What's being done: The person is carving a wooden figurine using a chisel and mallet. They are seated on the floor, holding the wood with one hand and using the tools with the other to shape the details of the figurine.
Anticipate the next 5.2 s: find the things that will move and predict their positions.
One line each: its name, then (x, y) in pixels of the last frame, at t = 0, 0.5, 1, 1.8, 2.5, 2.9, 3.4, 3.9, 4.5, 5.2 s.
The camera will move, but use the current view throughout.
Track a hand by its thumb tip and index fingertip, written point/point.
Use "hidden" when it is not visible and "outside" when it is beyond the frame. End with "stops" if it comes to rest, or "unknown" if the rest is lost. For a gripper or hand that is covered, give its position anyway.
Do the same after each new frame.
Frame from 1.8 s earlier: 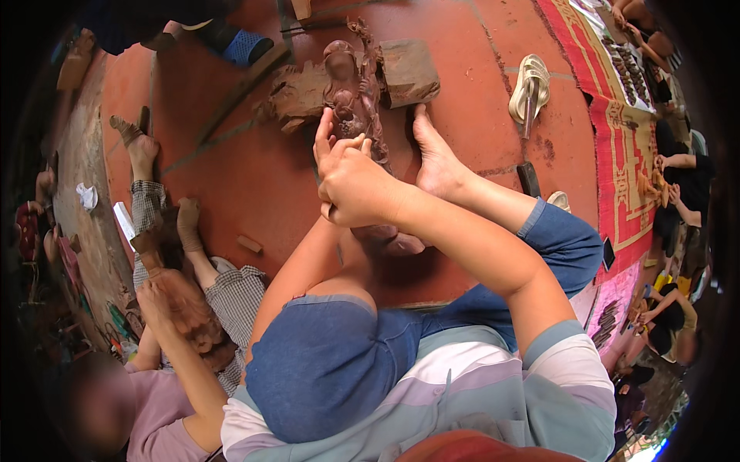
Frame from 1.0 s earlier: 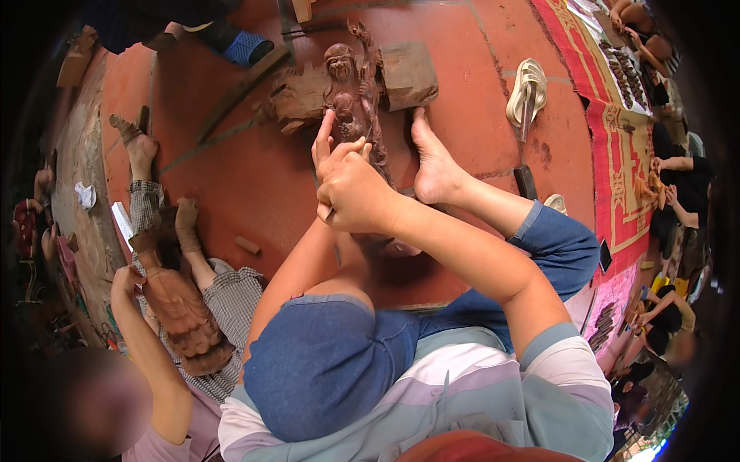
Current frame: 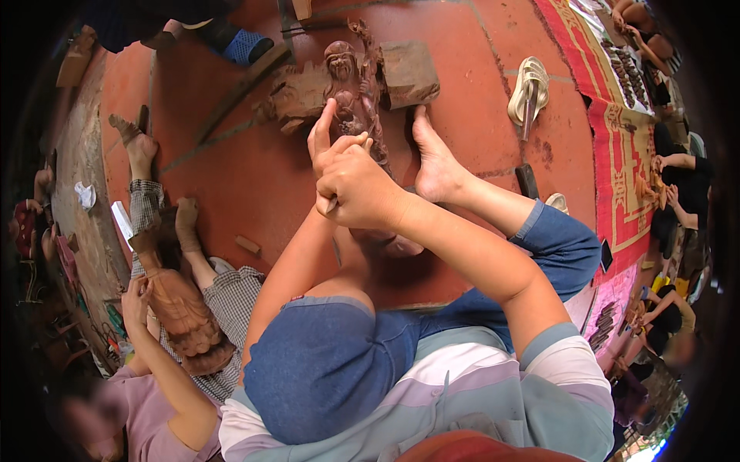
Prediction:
dark reddish carved wooden figurine: (365, 127) (366, 124) (369, 124) (366, 148) (364, 158) stops
flat steel chisel: (331, 206) (339, 199) (349, 199) (443, 189) (461, 233) (553, 275) (687, 251) outside (489, 39) (547, 154)
left hand: (368, 141)/(363, 139) (370, 142)/(362, 140) (370, 149)/(368, 139) (406, 204)/(394, 201) (343, 251)/(345, 252) (364, 249)/(366, 250) (357, 247)/(361, 247) (355, 207)/(359, 213) (330, 212)/(341, 216) (240, 344)/(267, 321)
right hand: (325, 206)/(330, 201) (328, 199)/(338, 199) (334, 193)/(347, 195) (413, 200)/(413, 198) (424, 239)/(429, 234) (535, 268)/(538, 267) (661, 223)/(663, 220) unknown

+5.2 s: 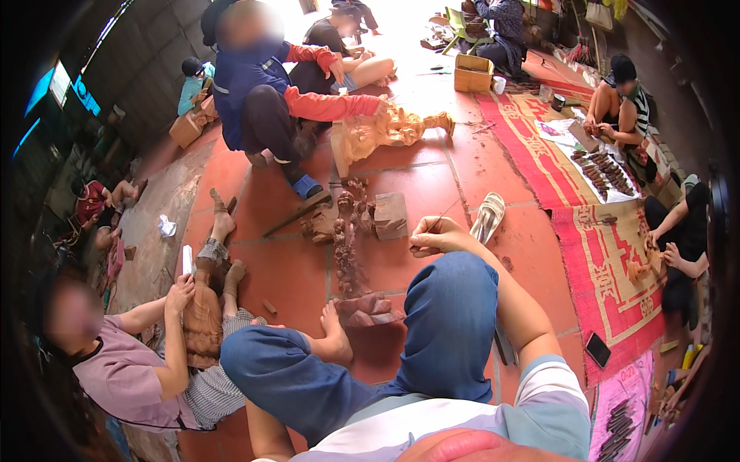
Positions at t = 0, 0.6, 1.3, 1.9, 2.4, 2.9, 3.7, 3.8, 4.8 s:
dark reddish carved wooden figurine: (348, 256) (348, 256) (348, 256) (351, 267) stops
flat steel chisel: (430, 229) (440, 235) (400, 172) (377, 210) (371, 202) (364, 204) (382, 195) (378, 198) (403, 217)
left hand: (237, 324)/(260, 323) (285, 366)/(327, 356) (212, 339)/(383, 344) (361, 292)/(331, 271) (361, 294)/(337, 272) (360, 294)/(340, 277) (359, 292)/(343, 272) (359, 292)/(342, 273) (356, 294)/(339, 277)
right hand: (412, 238)/(416, 239) (425, 238)/(425, 241) (390, 168)/(383, 166) (362, 229)/(362, 224) (359, 225)/(361, 220) (356, 223)/(355, 218) (361, 213)/(362, 209) (360, 214)/(360, 210) (383, 228)/(383, 227)

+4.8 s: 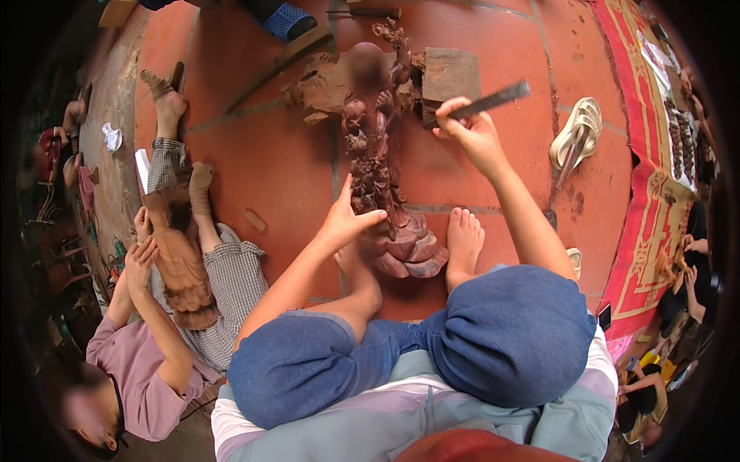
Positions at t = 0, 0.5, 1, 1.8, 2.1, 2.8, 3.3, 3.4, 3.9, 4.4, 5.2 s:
flat steel chisel: (480, 105) (439, 129) (418, 109) (415, 115) (419, 103) (461, 139) (415, 170) (418, 172) (416, 173) (422, 170) (449, 165)
left hand: (383, 214)/(350, 171) (377, 213)/(357, 178) (375, 211)/(357, 181) (376, 213)/(359, 190) (376, 213)/(360, 192) (371, 212)/(356, 188) (372, 210)/(356, 186) (374, 211)/(358, 185) (377, 209)/(363, 185) (374, 209)/(360, 186) (378, 204)/(362, 174)
right hand: (438, 116)/(438, 112) (409, 152)/(407, 149) (394, 146)/(389, 140) (392, 151)/(388, 136) (392, 137)/(391, 129) (425, 133)/(428, 130) (397, 148)/(397, 137) (400, 149)/(398, 138) (401, 156)/(400, 153) (403, 156)/(401, 151) (424, 153)/(432, 147)

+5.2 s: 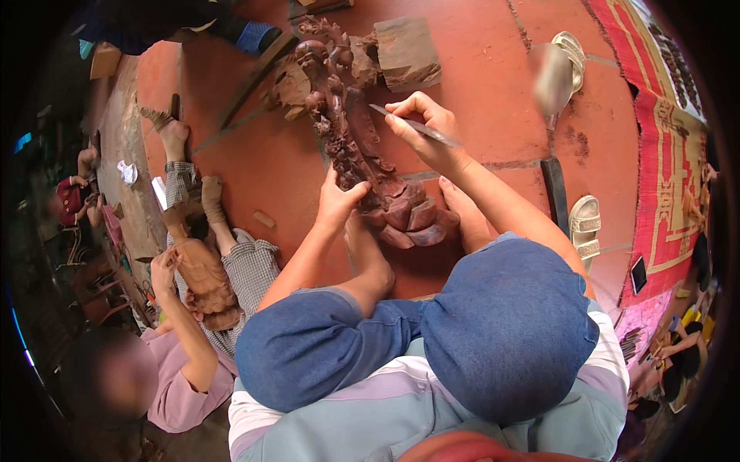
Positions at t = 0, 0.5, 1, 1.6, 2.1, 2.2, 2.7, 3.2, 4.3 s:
flat steel chisel: (416, 126) (429, 110) (410, 131) (390, 154) (390, 144) (389, 143) (377, 144) (383, 148) (383, 147)
left hand: (367, 181)/(349, 157) (369, 185)/(354, 166) (369, 176)/(354, 161) (368, 189)/(354, 174) stops
right hand: (386, 120)/(396, 113) (409, 103)/(416, 105) (414, 85)/(420, 90) (369, 136)/(372, 128) (370, 126)/(375, 127) (370, 125)/(375, 126) (360, 131)/(365, 128) stops

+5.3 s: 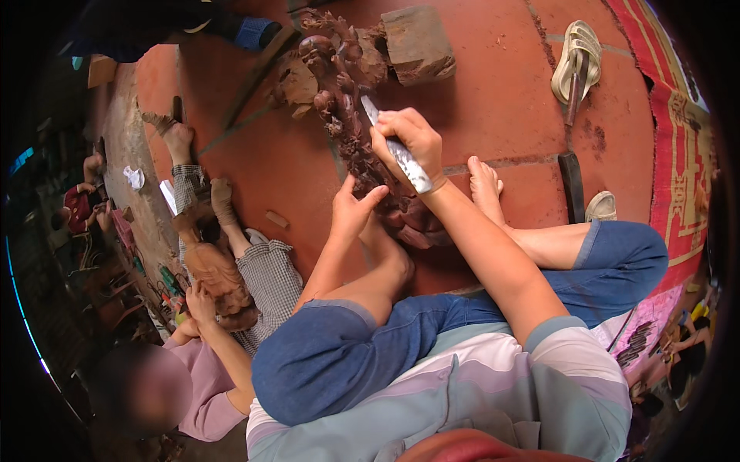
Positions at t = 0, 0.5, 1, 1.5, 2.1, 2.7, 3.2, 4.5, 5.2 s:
dark reddish carved wooden figurine: (357, 144) (356, 145) (358, 143) (358, 146) (364, 145) (366, 146) (374, 135) (361, 144) (361, 144)
flat steel chisel: (395, 146) (404, 134) (403, 138) (397, 149) (400, 143) (404, 133) (438, 172) (435, 209) (442, 198)
right hand: (376, 130)/(382, 128) (379, 119)/(385, 118) (380, 119)/(386, 120) (377, 132)/(381, 130) (383, 130)/(389, 127) (382, 127)/(386, 122) (417, 161)/(421, 160) (411, 208)/(411, 201) (414, 197)/(415, 191)

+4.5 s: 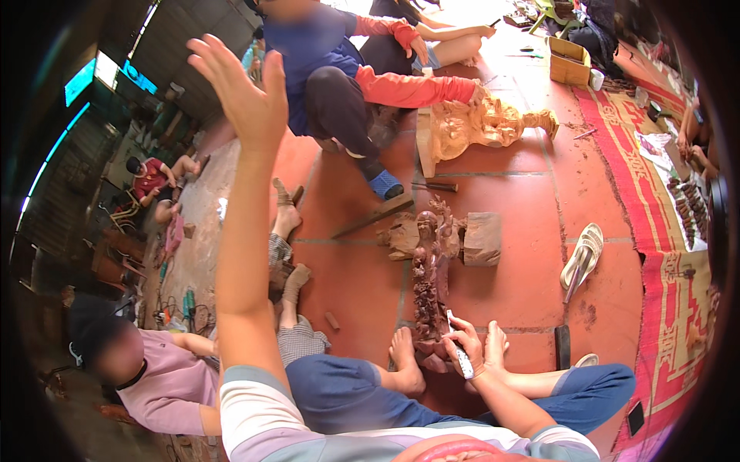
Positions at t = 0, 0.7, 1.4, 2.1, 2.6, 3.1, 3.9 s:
flat steel chisel: (459, 346) (468, 336) (468, 341) (465, 347) (468, 340) (474, 337) (445, 352)
left hand: (288, 58)/(215, 40) (381, 157)/(368, 143) (175, 118)/(169, 126) (398, 316)/(409, 298) (264, 176)/(248, 160) (307, 210)/(303, 202) (220, 158)/(178, 146)
right hand: (444, 341)/(446, 337) (450, 332)/(452, 327) (452, 333)/(455, 328) (451, 333)/(453, 330) (452, 330)/(454, 326) (460, 328)/(462, 325) (430, 341)/(434, 335)

